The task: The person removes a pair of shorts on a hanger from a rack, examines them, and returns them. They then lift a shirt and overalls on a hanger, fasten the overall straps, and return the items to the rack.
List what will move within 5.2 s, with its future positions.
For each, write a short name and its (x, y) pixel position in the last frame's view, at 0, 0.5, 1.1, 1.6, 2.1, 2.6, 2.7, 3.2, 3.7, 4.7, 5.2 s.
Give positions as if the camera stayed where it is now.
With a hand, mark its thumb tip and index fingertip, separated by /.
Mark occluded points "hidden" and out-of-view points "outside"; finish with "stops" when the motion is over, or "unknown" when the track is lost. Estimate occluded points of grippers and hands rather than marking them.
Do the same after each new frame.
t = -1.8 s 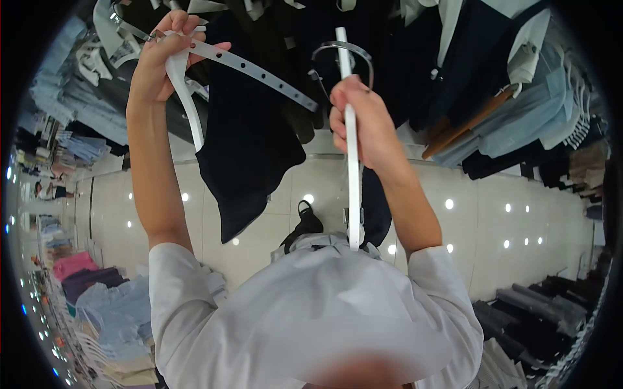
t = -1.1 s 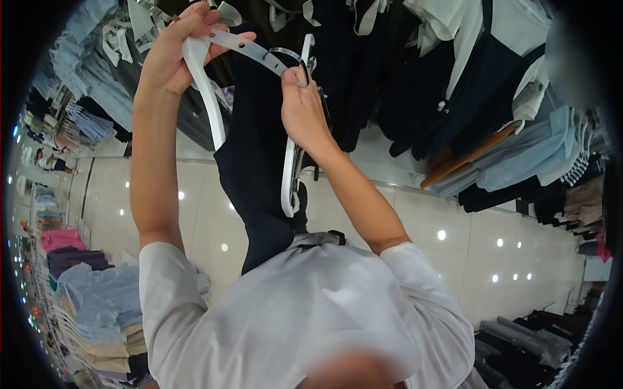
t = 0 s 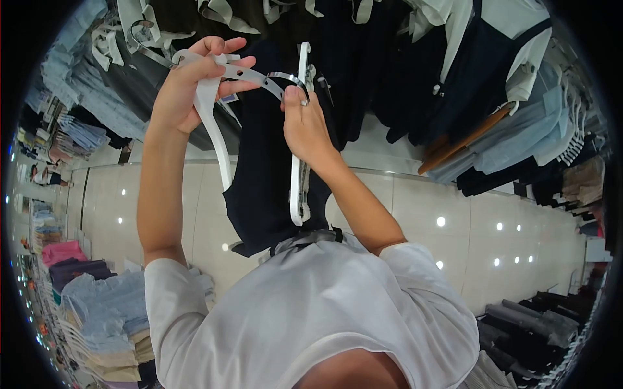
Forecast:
navy top with cream cuffs on a white hanger: (259, 156) (273, 157) (257, 138) (209, 110) (282, 34) outside outside outside outside outside outside
navy shorts on a white clip hanger: (306, 165) (308, 174) (306, 178) (303, 149) (316, 98) (327, 48) (329, 40) (328, 54) (331, 70) stops
left hand: (218, 66)/(224, 52) (228, 74)/(222, 64) (270, 32)/(265, 14) unknown
right hand: (291, 89)/(285, 103) (295, 96)/(290, 106) (293, 144)/(290, 123) outside unknown

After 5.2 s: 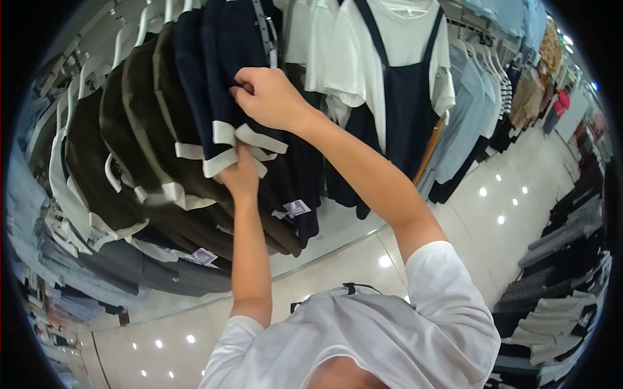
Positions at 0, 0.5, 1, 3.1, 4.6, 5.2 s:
navy top with cream cuffs on a white hanger: (193, 92) (187, 102) (316, 163) stops
second navy top with cream cuffs on a white hanger: (248, 73) (261, 78) (290, 70) hidden hidden hidden
white T-shirt with navy overalls on a hanger: (404, 78) (404, 78) (404, 78) (434, 114) (482, 175) (482, 175)
left hand: (239, 137)/(226, 129) (228, 153)/(222, 150) (304, 170)/(299, 161) (361, 45)/(355, 62) (407, 159)/(388, 153) (395, 157)/(390, 154)
right hand: (233, 91)/(241, 85) (266, 87)/(278, 93) (371, 84)/(365, 82) (450, 36)/(452, 39) (528, 122)/(519, 119) (535, 120)/(525, 117)

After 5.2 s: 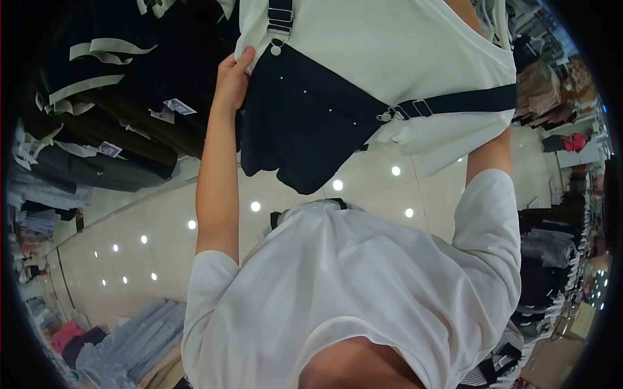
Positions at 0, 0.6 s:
white T-shirt with navy overalls on a hanger: (355, 78) (376, 76)
left hand: (248, 47)/(252, 46) (293, 37)/(291, 30)
right hand: (488, 20)/(468, 11) outside

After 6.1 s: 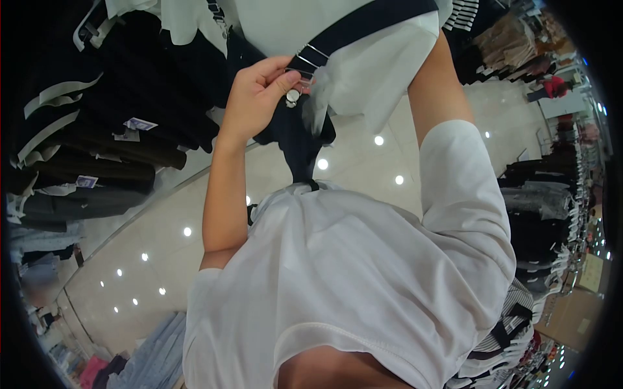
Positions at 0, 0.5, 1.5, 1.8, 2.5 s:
white T-shirt with navy overalls on a hanger: (326, 49) (295, 24) (305, 41) (295, 37) (311, 54)
left hand: (300, 78)/(308, 67) (321, 94)/(330, 74) (307, 104)/(315, 70) (272, 74)/(269, 53) (223, 52)/(210, 47)

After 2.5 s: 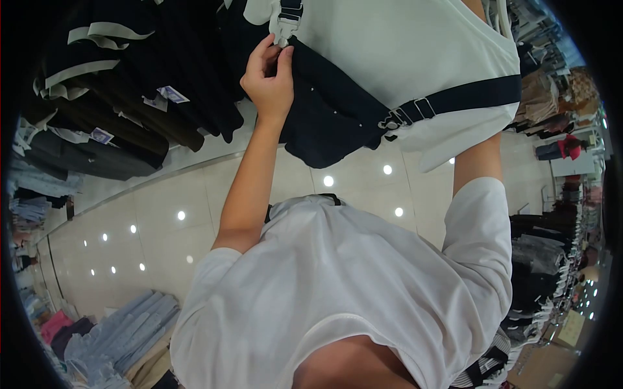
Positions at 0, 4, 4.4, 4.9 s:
white T-shirt with navy overalls on a hanger: (375, 78) hidden (337, 26) (331, 25)

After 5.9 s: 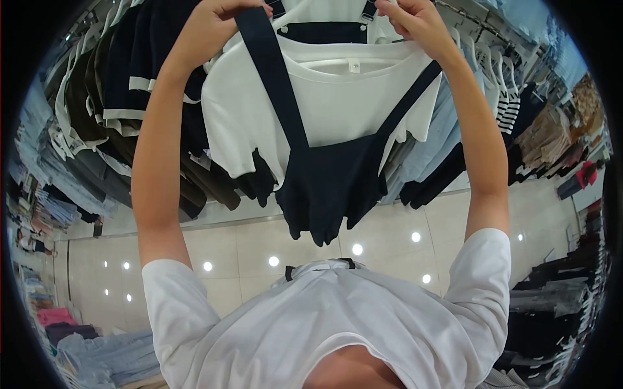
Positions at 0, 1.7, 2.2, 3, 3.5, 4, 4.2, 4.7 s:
white T-shirt with navy overalls on a hanger: (331, 131) hidden hidden (375, 133) (343, 113) (318, 77) (308, 83) (303, 85)

